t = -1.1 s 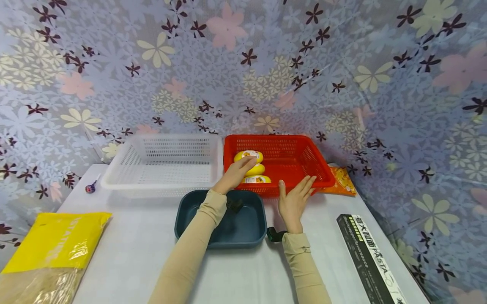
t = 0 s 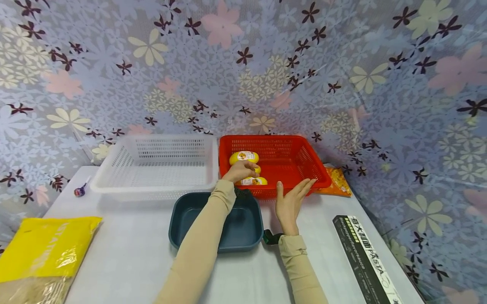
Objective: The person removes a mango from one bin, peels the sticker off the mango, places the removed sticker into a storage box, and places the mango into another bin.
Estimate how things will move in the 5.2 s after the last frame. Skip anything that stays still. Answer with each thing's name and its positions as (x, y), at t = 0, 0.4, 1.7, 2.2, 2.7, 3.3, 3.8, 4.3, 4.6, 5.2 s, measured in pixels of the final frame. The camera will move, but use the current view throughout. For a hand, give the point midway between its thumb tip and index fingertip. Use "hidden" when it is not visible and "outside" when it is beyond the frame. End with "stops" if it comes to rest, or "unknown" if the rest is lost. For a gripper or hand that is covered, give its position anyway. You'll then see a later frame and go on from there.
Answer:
yellow mango: (253, 182) (253, 181) (258, 170) (256, 178) (251, 194) (242, 219) (233, 228) (228, 258) (224, 276) (222, 280)
white printed fruit sticker: (252, 182) (251, 181) (258, 165) (256, 173) (252, 189) (243, 215) (234, 224) (230, 255) (225, 273) (223, 276)
left hand: (264, 171) (263, 176) (262, 168) (260, 178) (255, 195) (247, 219) (238, 230) (233, 261) (227, 278) (225, 280)

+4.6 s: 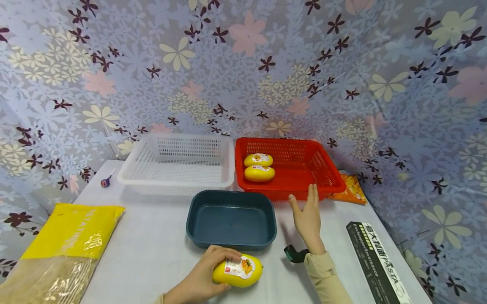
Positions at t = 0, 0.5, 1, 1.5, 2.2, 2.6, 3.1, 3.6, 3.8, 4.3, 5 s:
white printed fruit sticker: (240, 267) (238, 270) (234, 270) (234, 270) (234, 273) (233, 273) (231, 275) (243, 260) (240, 246) (227, 216) (239, 229)
right hand: (305, 189) (289, 196) (251, 233) (244, 257) (247, 265) (248, 264) (244, 272) (256, 244) (251, 232) (235, 210) (239, 225)

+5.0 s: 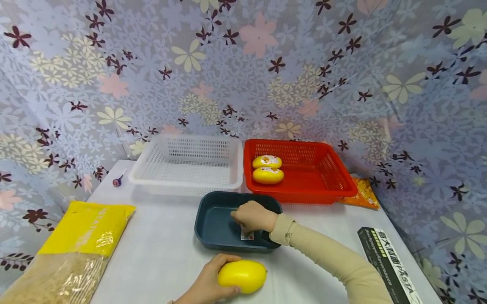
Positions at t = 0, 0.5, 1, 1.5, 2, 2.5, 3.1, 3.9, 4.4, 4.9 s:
yellow mango: (242, 276) (242, 276) (242, 277) (243, 278) (247, 285) (225, 235) (203, 179) (219, 176) (205, 165) (192, 164)
left hand: (248, 271) (248, 270) (248, 270) (249, 272) (251, 278) (229, 232) (207, 179) (221, 162) stops
right hand: (247, 227) (247, 225) (242, 220) (237, 200) (240, 193) (237, 181) (237, 172) unknown

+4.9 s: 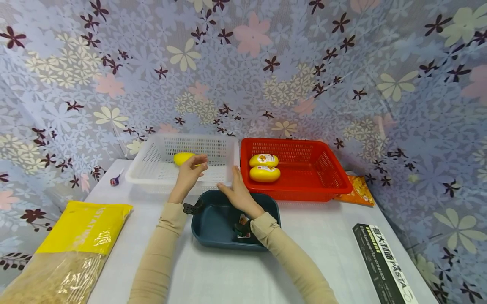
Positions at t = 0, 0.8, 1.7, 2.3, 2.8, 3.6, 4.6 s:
yellow mango: (264, 174) (264, 174) (264, 174) (262, 173) (262, 176) (266, 166) (268, 191)
white printed fruit sticker: (266, 169) (266, 169) (266, 169) (263, 167) (264, 171) (270, 161) (273, 186)
left hand: (214, 160) (253, 181) (261, 174) (262, 174) (263, 174) (260, 175) (248, 191)
right hand: (233, 175) (273, 157) (279, 161) (272, 168) (271, 175) (277, 165) (276, 190)

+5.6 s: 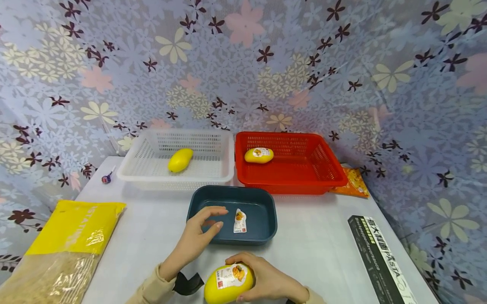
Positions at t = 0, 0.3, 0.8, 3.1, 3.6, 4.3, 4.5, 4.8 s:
white printed fruit sticker: (231, 276) (232, 279) (239, 279) (219, 229) (231, 222) (231, 216) (233, 221) (229, 221)
left hand: (233, 217) (245, 247) (251, 264) (229, 221) (237, 214) (238, 211) (236, 200) (215, 179)

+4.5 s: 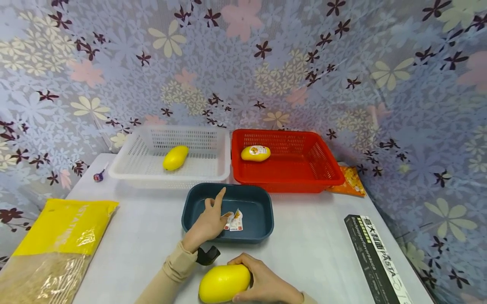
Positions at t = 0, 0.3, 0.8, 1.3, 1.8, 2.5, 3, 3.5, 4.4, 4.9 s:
yellow mango: (224, 284) (225, 283) (224, 282) (224, 283) (222, 282) (209, 245) (207, 160) (201, 155) (197, 168) (199, 168)
left hand: (232, 199) (211, 177) (162, 168) (161, 169) (158, 170) (163, 172) (167, 175) (164, 173) (156, 171) (156, 171)
right hand: (236, 277) (235, 277) (236, 276) (235, 277) (231, 276) (219, 240) (219, 159) (211, 154) (212, 158) (235, 165)

